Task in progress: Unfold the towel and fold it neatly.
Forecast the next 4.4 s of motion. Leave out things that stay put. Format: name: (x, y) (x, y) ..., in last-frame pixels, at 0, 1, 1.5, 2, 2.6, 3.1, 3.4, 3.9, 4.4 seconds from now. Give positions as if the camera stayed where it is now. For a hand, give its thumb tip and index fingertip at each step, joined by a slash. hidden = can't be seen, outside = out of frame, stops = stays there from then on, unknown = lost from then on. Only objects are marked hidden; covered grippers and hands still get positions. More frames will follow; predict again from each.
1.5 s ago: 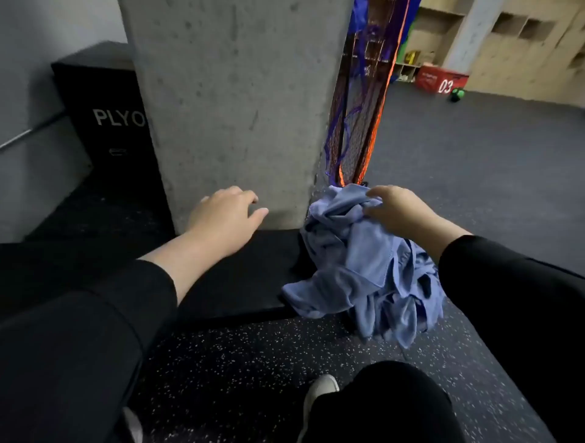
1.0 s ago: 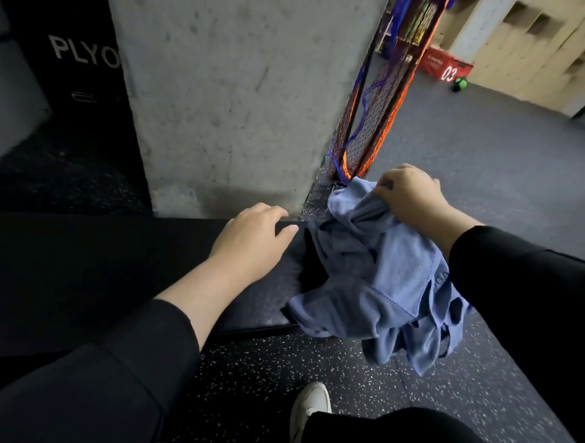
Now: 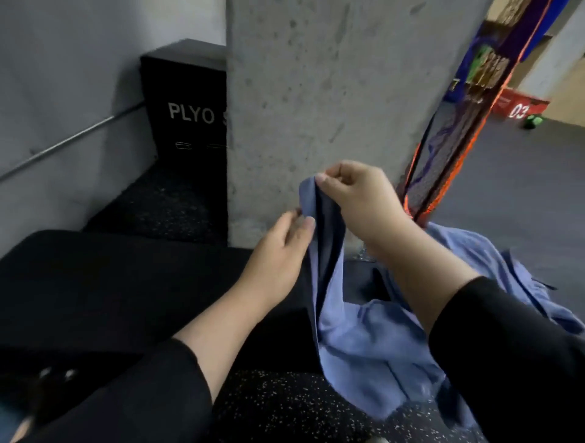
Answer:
blue microfiber towel: (352, 329) (261, 300) (271, 298) (280, 325) (279, 322) (276, 322) (279, 319) (281, 315) (283, 314)
left hand: (311, 219)/(314, 213) (209, 202)/(217, 228) (203, 199)/(200, 228) (236, 308)/(213, 307) (226, 287)/(225, 292) (230, 288)/(219, 277) (218, 300)/(214, 305) (235, 268)/(227, 259) (219, 305)/(211, 312)
right hand: (318, 177)/(320, 190) (328, 284)/(342, 294) (355, 211)/(346, 218) (326, 302)/(330, 301) (335, 290)/(342, 299) (326, 281)/(331, 265) (334, 305)/(348, 315) (326, 277)/(329, 275) (340, 307)/(348, 320)

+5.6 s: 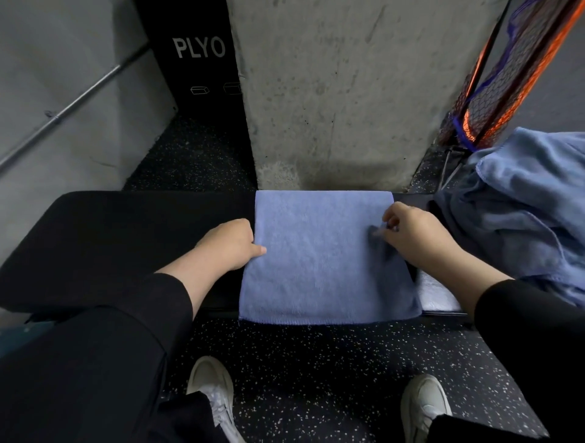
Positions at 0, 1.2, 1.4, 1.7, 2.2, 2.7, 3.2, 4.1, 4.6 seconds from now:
blue microfiber towel: (324, 258) (332, 270) (331, 278) (328, 256) (327, 254) (329, 268) (329, 252) (329, 270) (326, 267)
left hand: (263, 248)/(247, 247) (248, 294)/(244, 311) (249, 294)/(249, 308) (257, 231)/(252, 248) (264, 220)/(256, 235) (254, 242)/(240, 258) (262, 197)/(266, 208) (254, 203)/(256, 212) (260, 208)/(255, 224)
right hand: (381, 232)/(386, 223) (423, 288)/(426, 300) (414, 280)/(418, 296) (409, 217)/(410, 231) (394, 225)/(398, 235) (404, 238)/(414, 251) (391, 197)/(395, 208) (408, 199)/(400, 216) (384, 213)/(380, 224)

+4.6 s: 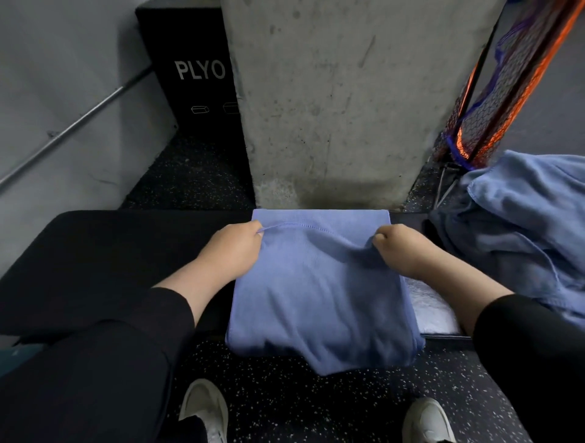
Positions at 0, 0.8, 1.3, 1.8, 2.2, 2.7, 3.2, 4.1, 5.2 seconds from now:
blue microfiber towel: (322, 288) (324, 287) (326, 285) (327, 284) (326, 274) (333, 256) (312, 215) (311, 268) (310, 258)
left hand: (256, 228)/(250, 245) (254, 225)/(247, 237) (258, 219)/(260, 209) (255, 224)/(256, 225) (238, 196)/(238, 201) (177, 131)/(161, 149) (198, 103)/(205, 103) (279, 299)/(283, 270) (243, 271)/(228, 285)
right hand: (379, 233)/(375, 244) (389, 224)/(384, 232) (375, 230)/(384, 222) (383, 222)/(389, 221) (405, 190)/(409, 199) (510, 110)/(498, 125) (429, 76)/(422, 89) (352, 332)/(361, 315) (376, 286)/(383, 282)

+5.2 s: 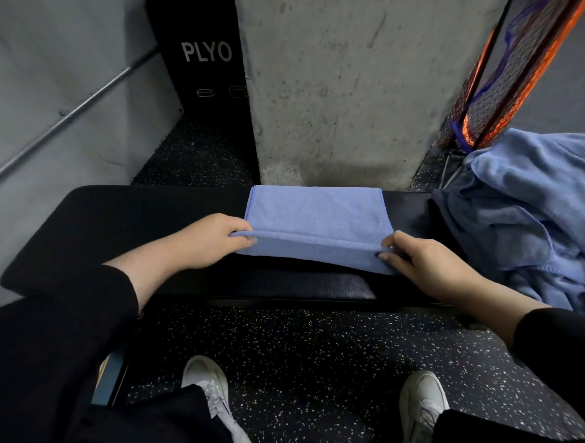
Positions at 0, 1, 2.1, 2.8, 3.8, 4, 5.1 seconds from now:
blue microfiber towel: (318, 228) (315, 266) (312, 249) (303, 239) (311, 225) (316, 221) (316, 248)
left hand: (255, 240)/(241, 252) (228, 239)/(225, 248) (261, 225)/(273, 214) (253, 249)/(263, 248) (285, 291)/(290, 254) (267, 257)/(270, 257) (281, 215)/(279, 204)
right hand: (381, 256)/(387, 253) (398, 239)/(407, 255) (346, 227)/(351, 225) (312, 216)/(306, 210) (317, 272)/(310, 274) (332, 258)/(339, 270) (349, 229)/(366, 239)

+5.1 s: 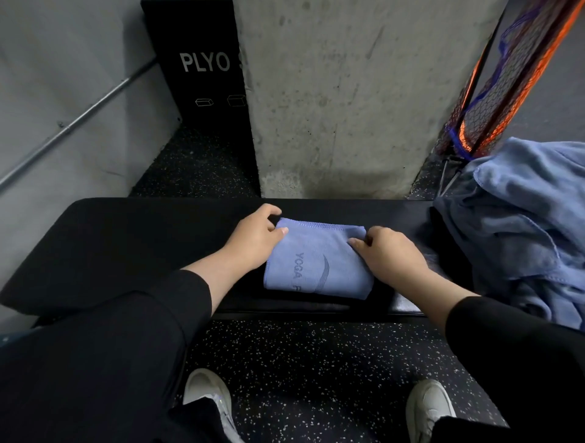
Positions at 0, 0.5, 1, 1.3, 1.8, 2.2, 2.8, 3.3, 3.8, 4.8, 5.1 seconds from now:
blue microfiber towel: (320, 258) (321, 257) (322, 252) (321, 252) (321, 249) (324, 247) (275, 221) (180, 218) (153, 238) (88, 237) (85, 232)
left hand: (285, 226)/(281, 215) (300, 272)/(303, 239) (303, 292)/(305, 257) (296, 258)/(288, 260) (294, 235)/(294, 232) (304, 267)/(299, 227) (225, 219)/(227, 208) (136, 191)/(157, 214) (106, 222)/(109, 221) (33, 257)/(35, 238) (32, 248)/(31, 233)
right hand: (353, 239)/(370, 249) (342, 285)/(336, 249) (351, 275)/(355, 270) (346, 277)/(354, 261) (352, 240)/(354, 233) (348, 268)/(344, 230) (294, 217)/(290, 207) (153, 275)/(137, 238) (101, 212)/(113, 222) (65, 224)/(54, 219) (59, 215)/(49, 204)

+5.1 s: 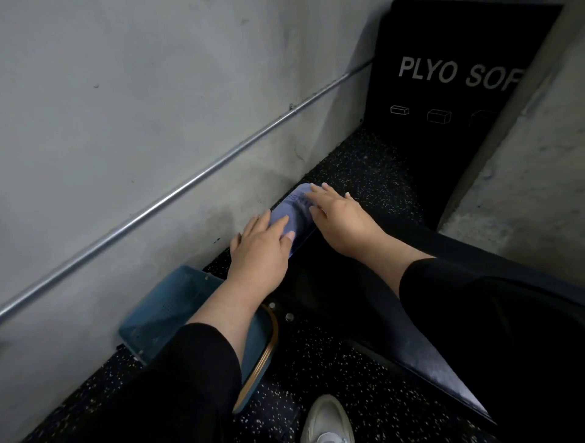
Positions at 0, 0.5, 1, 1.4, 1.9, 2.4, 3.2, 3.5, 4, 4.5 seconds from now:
left hand: (287, 230)/(283, 212) (521, 216)/(508, 201) outside outside outside outside outside outside outside outside
right hand: (315, 206)/(305, 191) (566, 271)/(543, 243) outside outside unknown

